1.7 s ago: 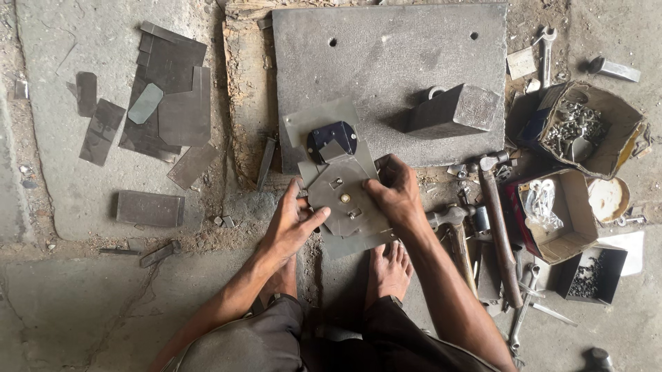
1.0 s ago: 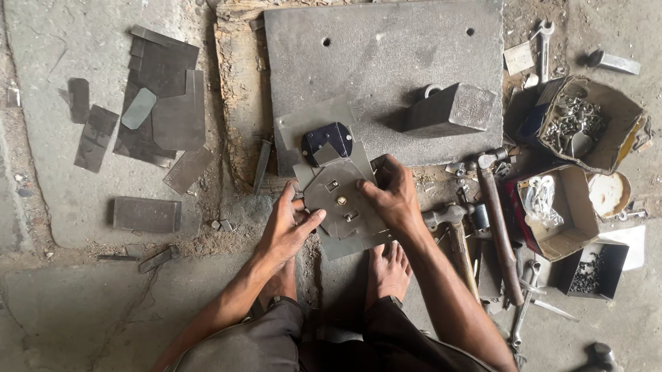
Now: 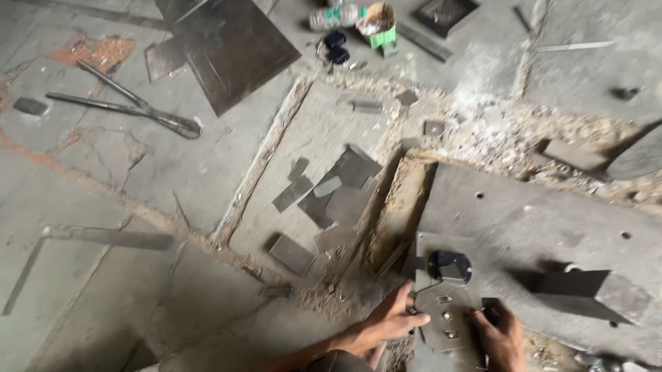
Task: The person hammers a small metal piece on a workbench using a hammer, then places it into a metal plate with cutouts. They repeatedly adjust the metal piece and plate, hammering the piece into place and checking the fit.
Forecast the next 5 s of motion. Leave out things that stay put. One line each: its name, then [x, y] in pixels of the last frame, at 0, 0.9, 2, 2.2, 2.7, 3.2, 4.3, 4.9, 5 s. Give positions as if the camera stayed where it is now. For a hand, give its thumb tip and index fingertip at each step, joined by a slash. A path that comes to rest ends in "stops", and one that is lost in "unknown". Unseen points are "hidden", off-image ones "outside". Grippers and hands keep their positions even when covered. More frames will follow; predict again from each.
octagonal metal plate with cutouts: [446, 314] [417, 292] [425, 291] [416, 286] [421, 287] [430, 296] [438, 310] [434, 304] [440, 310]
rectangular lock plate with dark blue lock box: [447, 295] [417, 271] [425, 268] [420, 266] [424, 270] [430, 275] [439, 288] [435, 284] [442, 289]
left hand: [425, 321]/[406, 286] [401, 303]/[385, 263] [405, 301]/[384, 263] [399, 289]/[378, 257] [403, 286]/[380, 257] [410, 303]/[385, 263] [418, 310]/[401, 275] [413, 299]/[398, 275] [418, 308]/[400, 274]
right hand: [469, 312]/[470, 305] [445, 285]/[447, 277] [447, 281]/[450, 274] [444, 288]/[446, 278] [448, 290]/[452, 279] [452, 288]/[454, 281] [467, 298]/[475, 298] [466, 312]/[471, 303] [466, 307]/[473, 305]

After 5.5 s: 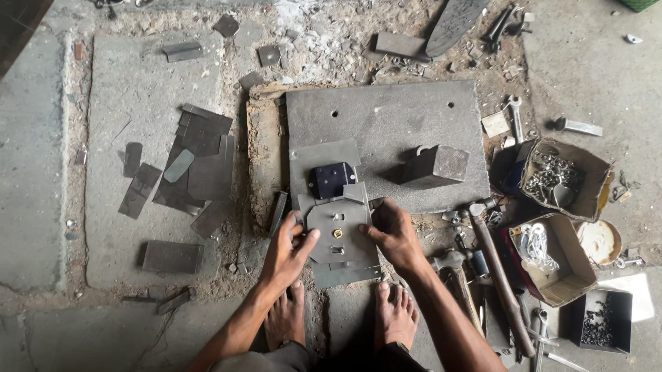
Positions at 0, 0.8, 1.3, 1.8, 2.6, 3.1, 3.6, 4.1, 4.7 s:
octagonal metal plate with cutouts: [337, 231] [338, 229] [335, 227] [337, 229] [337, 229] [335, 233] [343, 237] [340, 233] [391, 214]
rectangular lock plate with dark blue lock box: [334, 210] [332, 209] [328, 208] [330, 207] [330, 205] [327, 206] [338, 222] [338, 216] [349, 224]
left hand: [318, 237]/[299, 214] [325, 243]/[311, 216] [322, 242]/[310, 218] [322, 242]/[303, 216] [322, 249]/[304, 219] [322, 252]/[302, 224] [332, 254]/[306, 226] [319, 243]/[311, 231] [366, 217]/[356, 205]
right hand: [360, 226]/[367, 219] [353, 213]/[360, 209] [350, 210]/[357, 207] [351, 212]/[358, 209] [350, 214]/[363, 210] [351, 218]/[362, 210] [357, 225]/[366, 222] [362, 232]/[366, 226] [427, 226]/[429, 215]

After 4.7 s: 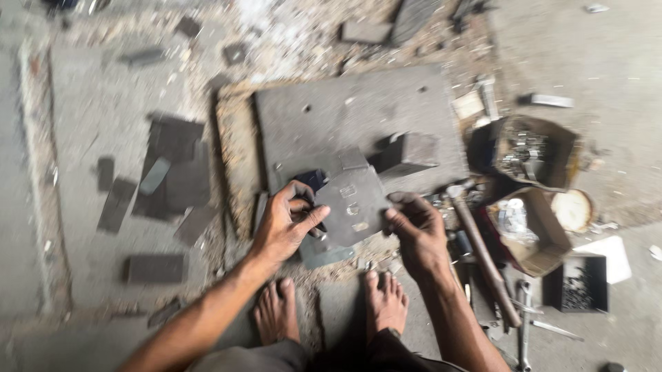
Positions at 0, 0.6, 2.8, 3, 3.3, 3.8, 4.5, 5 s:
octagonal metal plate with cutouts: [353, 206] [412, 157] [411, 171] [407, 174] [405, 176] [403, 185] [400, 195] [394, 196]
long thin metal file: hidden hidden hidden [578, 224] [526, 198] hidden hidden [411, 134]
left hand: [328, 211]/[317, 201] [406, 132]/[394, 121] [437, 146]/[413, 131] [433, 148]/[413, 138] [430, 152]/[410, 147] [431, 153]/[409, 149] [411, 162]/[405, 147] [430, 165]/[415, 158]
right hand: [389, 213]/[391, 201] [440, 126]/[439, 115] unknown

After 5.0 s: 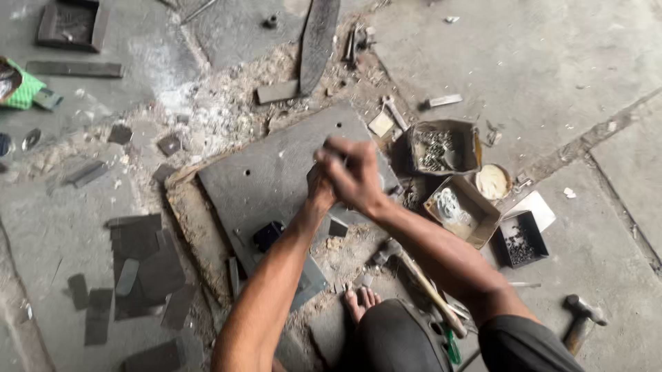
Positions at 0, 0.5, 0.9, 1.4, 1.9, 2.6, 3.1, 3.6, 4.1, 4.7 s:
octagonal metal plate with cutouts: [350, 212] [358, 199] [364, 189] [351, 213] [362, 205] [341, 180] [353, 192] stops
long thin metal file: [339, 158] [354, 220] [319, 227] [383, 233] [425, 167] hidden hidden [496, 234] [421, 202] [364, 210]
left hand: [370, 176]/[358, 174] [362, 178]/[348, 166] [371, 174]/[355, 174] [364, 179]/[350, 177] [372, 169]/[358, 167] [314, 176]/[320, 181] [371, 168]/[363, 142] [358, 165]/[350, 171] [356, 166]/[351, 169] [364, 177]/[352, 174]
right hand: [334, 164]/[340, 150] [355, 184]/[341, 175] [331, 204]/[328, 187] [340, 195]/[342, 190] [315, 246]/[319, 235] [378, 229]/[378, 220] [377, 185]/[379, 184] [643, 180]/[602, 190] [551, 157]/[517, 193] [333, 205]/[334, 192]

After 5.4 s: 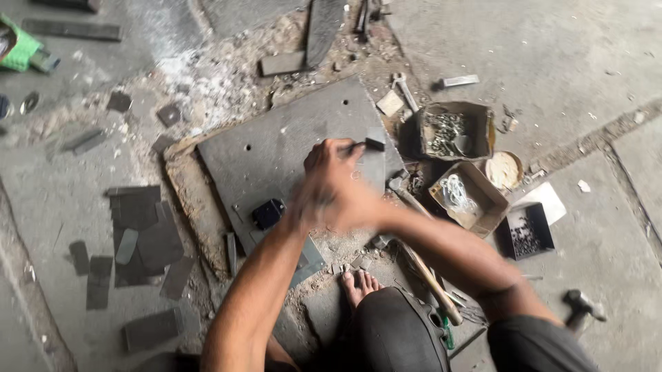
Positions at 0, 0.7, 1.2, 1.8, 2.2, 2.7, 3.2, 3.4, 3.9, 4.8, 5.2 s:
octagonal metal plate with cutouts: [366, 170] [366, 180] [366, 188] [368, 179] [370, 173] [347, 149] [344, 173] [347, 170] [344, 172] [340, 162] [352, 145]
long-handled ball-peen hammer: [422, 212] [422, 212] [422, 212] [422, 212] [422, 212] [439, 220] [450, 218] [416, 184] [400, 179] [409, 185] [405, 187]
long thin metal file: [323, 200] [340, 173] [413, 213] [360, 174] [553, 255] [486, 307] stops
left hand: [362, 153]/[348, 150] [357, 173]/[346, 158] [375, 163]/[362, 157] [359, 166]/[345, 160] [375, 153]/[365, 153] [333, 139]/[343, 135] [331, 196]/[337, 193] [333, 195]/[336, 191] [332, 196]/[335, 190] [357, 199]/[311, 143] [366, 186]/[314, 127]
right hand: [320, 220]/[318, 211] [329, 162]/[340, 138] [380, 217]/[363, 193] [330, 221]/[322, 188] [467, 240]/[470, 228] [449, 242]/[459, 234] [446, 226]/[449, 194] [418, 204]/[409, 168] [398, 194]/[385, 166] [406, 203]/[396, 168] [404, 206]/[391, 171]

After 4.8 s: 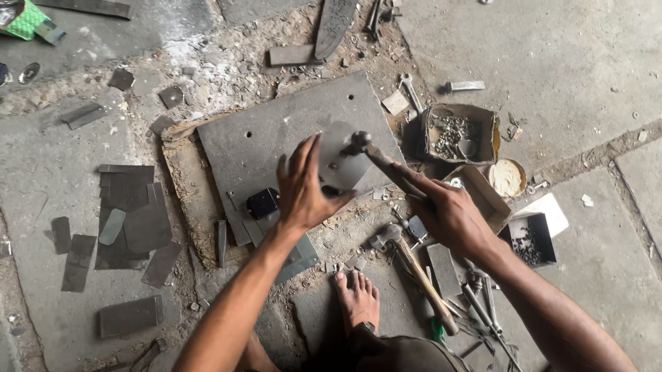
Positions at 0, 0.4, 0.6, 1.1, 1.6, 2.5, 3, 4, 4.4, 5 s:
octagonal metal plate with cutouts: [342, 156] [355, 139] [352, 137] [325, 139] [284, 182] [227, 241] [278, 236] [286, 239] stops
long-handled ball-peen hammer: [411, 184] [406, 186] [402, 185] [429, 173] [427, 219] stops
left hand: [358, 195]/[315, 135] [367, 183]/[318, 119] [366, 182]/[319, 119] [344, 173]/[292, 111] [277, 241]/[263, 222] [210, 258]/[210, 250] [261, 247]/[262, 242] [267, 248]/[262, 241] [270, 247]/[260, 240] [269, 239]/[264, 239]
right hand: [409, 199]/[400, 164] [407, 202]/[395, 166] [403, 203]/[391, 166] [425, 193]/[431, 160] [291, 260]/[291, 253] [292, 247]/[282, 231] [306, 222]/[303, 218] [305, 229]/[304, 223] [308, 229]/[307, 221] [303, 227]/[302, 218]

